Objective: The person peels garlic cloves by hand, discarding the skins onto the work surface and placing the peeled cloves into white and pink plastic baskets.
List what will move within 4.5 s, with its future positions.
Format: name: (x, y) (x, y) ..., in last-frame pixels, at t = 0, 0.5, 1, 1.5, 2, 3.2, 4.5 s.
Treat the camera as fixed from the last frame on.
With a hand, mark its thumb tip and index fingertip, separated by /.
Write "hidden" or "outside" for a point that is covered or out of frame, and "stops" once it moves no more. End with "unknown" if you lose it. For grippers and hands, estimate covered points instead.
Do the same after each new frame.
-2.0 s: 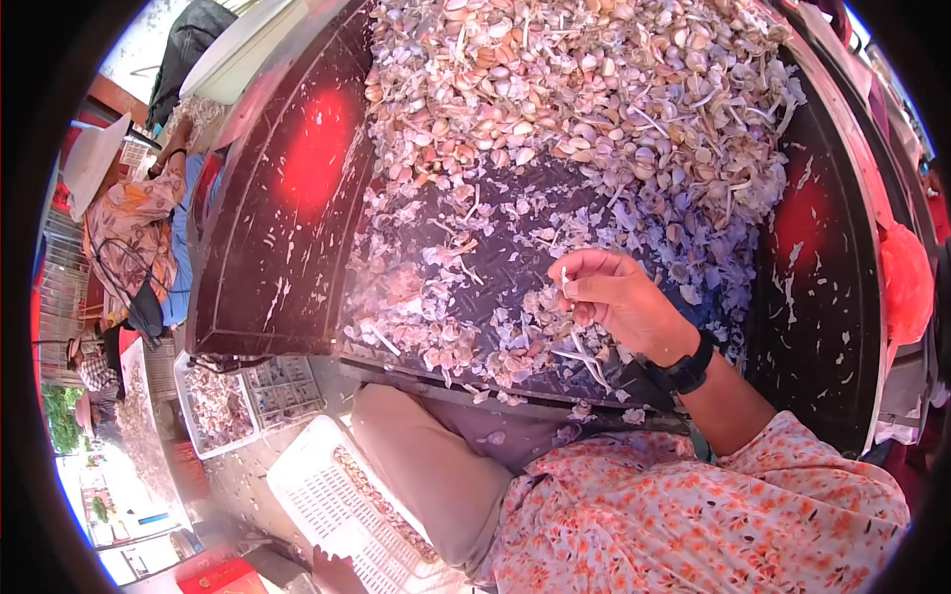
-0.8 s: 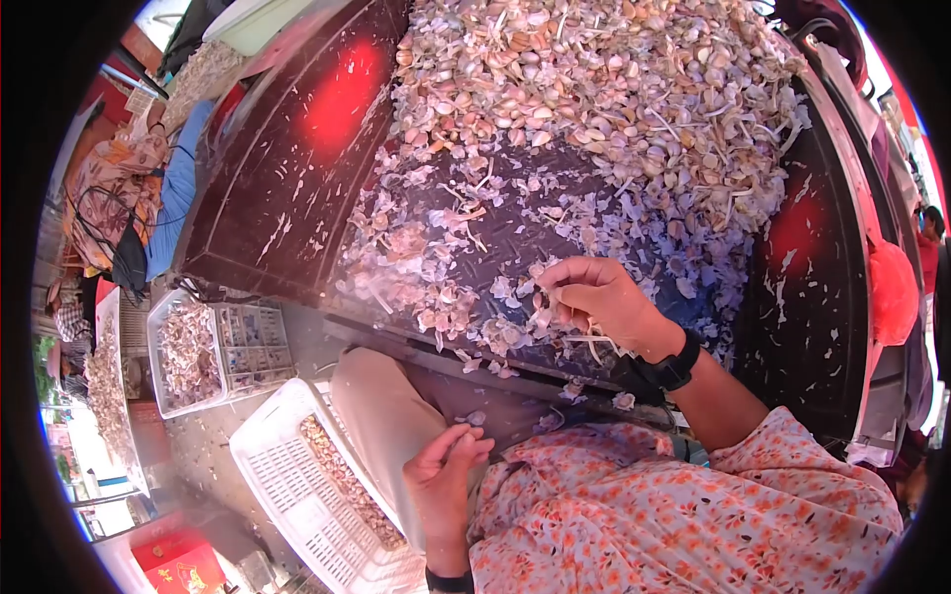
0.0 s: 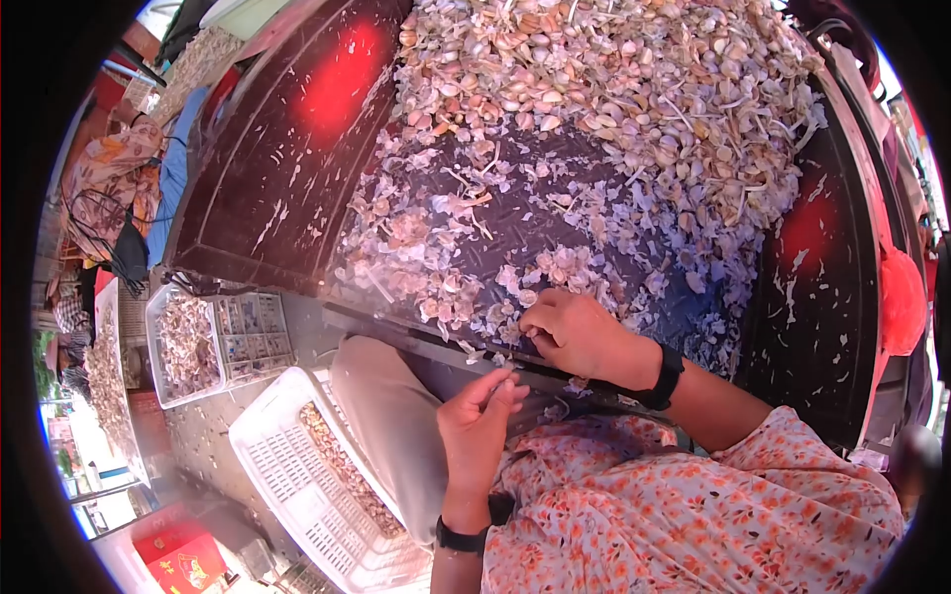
small garlic clove with papery skin: (529, 331) (526, 352) (524, 351) (509, 373) hidden hidden hidden
left hand: (508, 384)/(509, 371) (524, 363)/(516, 335) (527, 360)/(526, 342) (508, 376)/(509, 364) outside outside (600, 332)/(596, 320)
right hand: (538, 340)/(524, 329) (538, 355)/(527, 346) (542, 338)/(534, 330) (541, 343)/(531, 341) (505, 356)/(488, 358) (647, 322)/(644, 300) (644, 201)/(638, 191)

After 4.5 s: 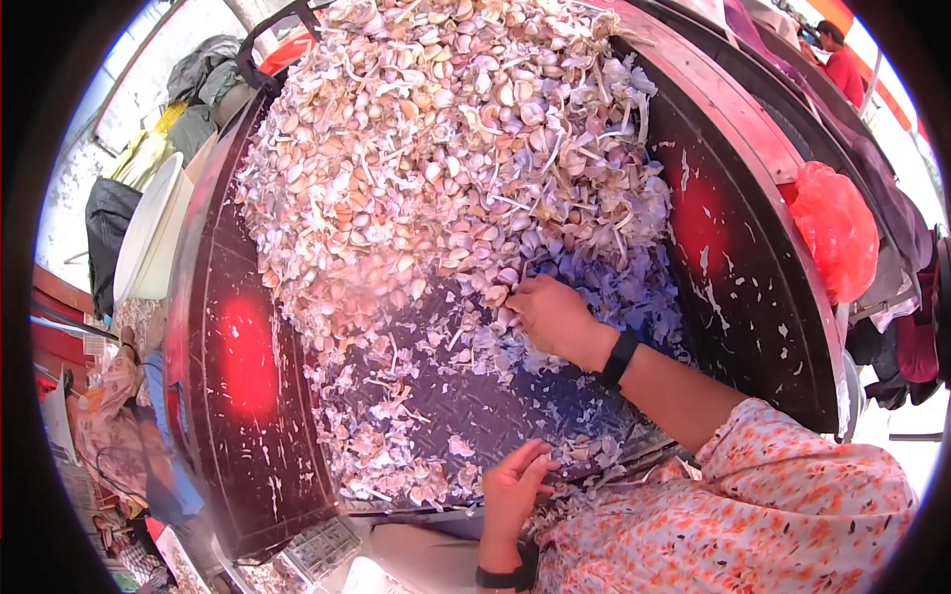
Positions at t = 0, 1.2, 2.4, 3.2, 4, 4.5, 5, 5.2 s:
pale garlic clove: hidden hidden (469, 462) (472, 451) (491, 469) (487, 512) hidden hidden
left hand: (543, 457)/(540, 441) (510, 455)/(497, 437) (478, 470)/(470, 446) (477, 467)/(461, 446) (491, 494)/(468, 478) (494, 511)/(487, 489) outside outside
right hand: (525, 316)/(516, 309) (504, 396)/(505, 398) (482, 468)/(467, 465) (486, 455)/(469, 437) (495, 450)/(489, 454) (505, 465)/(487, 469) (512, 451)/(498, 459) (514, 449)/(502, 455)

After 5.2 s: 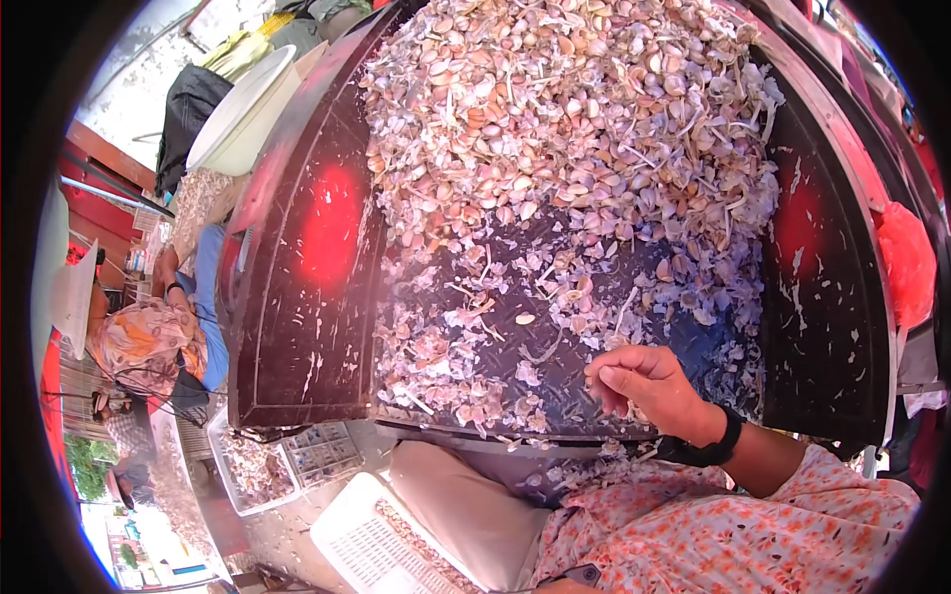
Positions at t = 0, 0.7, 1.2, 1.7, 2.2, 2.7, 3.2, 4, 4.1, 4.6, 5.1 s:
large cream garlic clove: hidden hidden (591, 279) (565, 386) (581, 420) (586, 404) (538, 398) (517, 384) (538, 377) hidden hidden
tan garlic clove: hidden hidden hidden hidden (521, 405) (525, 416) (476, 525) hidden hidden hidden hidden
left hand: outside outside (547, 376)/(541, 362) (571, 406)/(556, 374) (528, 403)/(528, 389) (532, 416)/(526, 385) (487, 533)/(471, 505) outside outside outside outside
right hand: (607, 372)/(590, 378) (593, 294)/(578, 282) (598, 268)/(587, 276) (572, 392)/(547, 380) (589, 415)/(570, 414) (601, 394)/(572, 395) (547, 384)/(524, 388) (527, 372)/(500, 377) (550, 352)/(521, 363) (556, 361)/(540, 359) (512, 461)/(494, 440)

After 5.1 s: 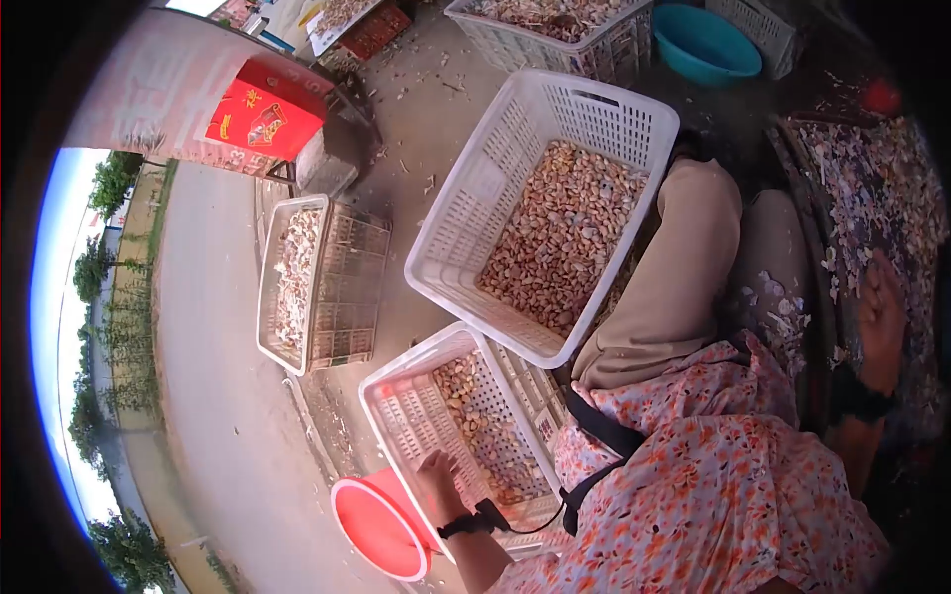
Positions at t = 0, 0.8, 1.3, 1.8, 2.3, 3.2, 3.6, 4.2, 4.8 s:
left hand: (442, 455)/(440, 450) (481, 438)/(480, 437) (495, 430)/(486, 429) (487, 440)/(483, 438) (506, 431)/(494, 426) (521, 454)/(522, 456) (521, 441)/(519, 446) (478, 425)/(484, 421) (461, 449)/(467, 442)
right hand: (883, 271)/(875, 252) (843, 251)/(829, 225) (816, 262)/(801, 239) (798, 267)/(783, 240) (781, 258)/(766, 236) (781, 210)/(764, 189) (771, 211)/(754, 190) (776, 214)/(759, 194) (762, 220)/(745, 202)

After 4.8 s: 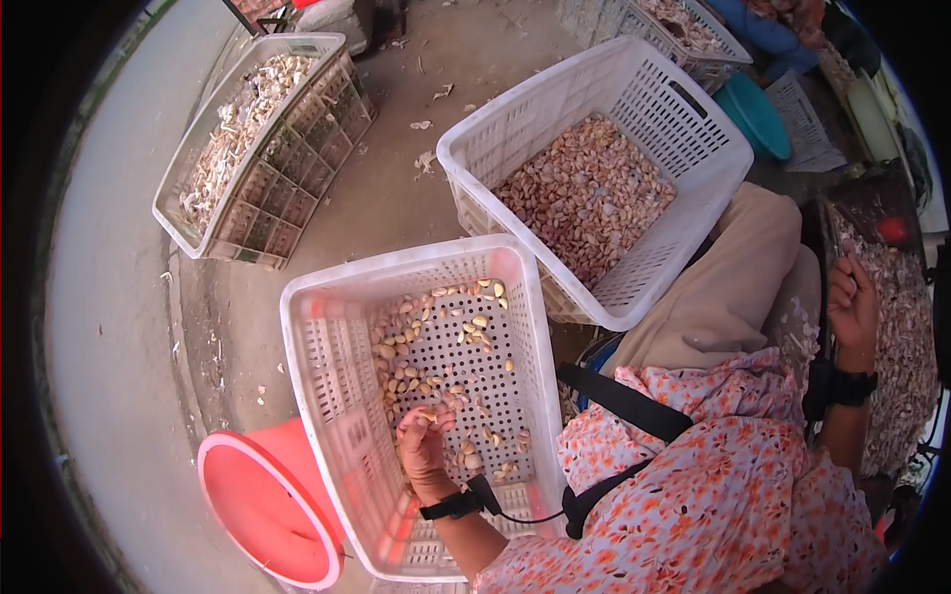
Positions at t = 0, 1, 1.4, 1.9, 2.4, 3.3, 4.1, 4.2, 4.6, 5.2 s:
left hand: (425, 422)/(434, 412) (466, 464)/(468, 464) (469, 473)/(466, 474) (435, 472)/(412, 474) (435, 468)/(414, 474) (426, 426)/(422, 424) (384, 322)/(387, 318) (395, 339)/(392, 336) (390, 302)/(387, 300) (408, 311)/(404, 312)
right hand: (853, 258)/(843, 240) (827, 206)/(812, 191) (829, 210)/(815, 196) (831, 208)/(816, 193) (837, 213)/(823, 195) (834, 224)/(820, 211) (823, 220)/(812, 207) (820, 217)/(809, 204) stops

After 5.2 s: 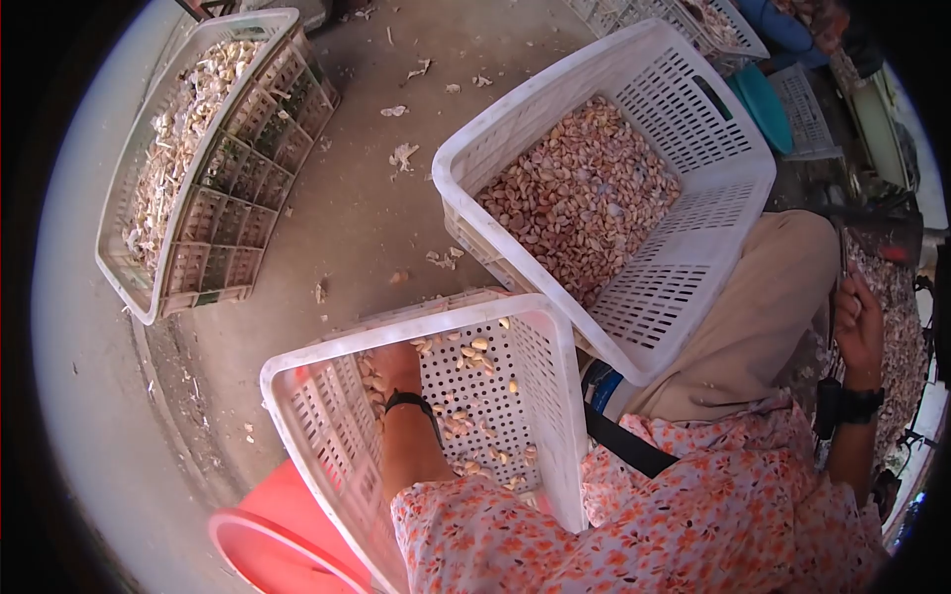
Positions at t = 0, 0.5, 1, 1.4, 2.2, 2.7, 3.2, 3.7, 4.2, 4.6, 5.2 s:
left hand: (397, 336)/(392, 335) (415, 330)/(404, 328) (450, 346)/(443, 351) (453, 349)/(445, 353) (497, 421)/(471, 412) outside (371, 519)/(370, 518) (456, 489)/(453, 491) (471, 458)/(455, 451) (465, 452)/(465, 454) (442, 471)/(442, 472)
right hand: (857, 277)/(848, 263) (857, 285)/(849, 269) (851, 281)/(841, 267) (848, 281)/(838, 267) (846, 280)/(837, 266) (840, 281)/(832, 263) (846, 287)/(838, 267) (854, 289)/(846, 272) (858, 300)/(849, 280) stops

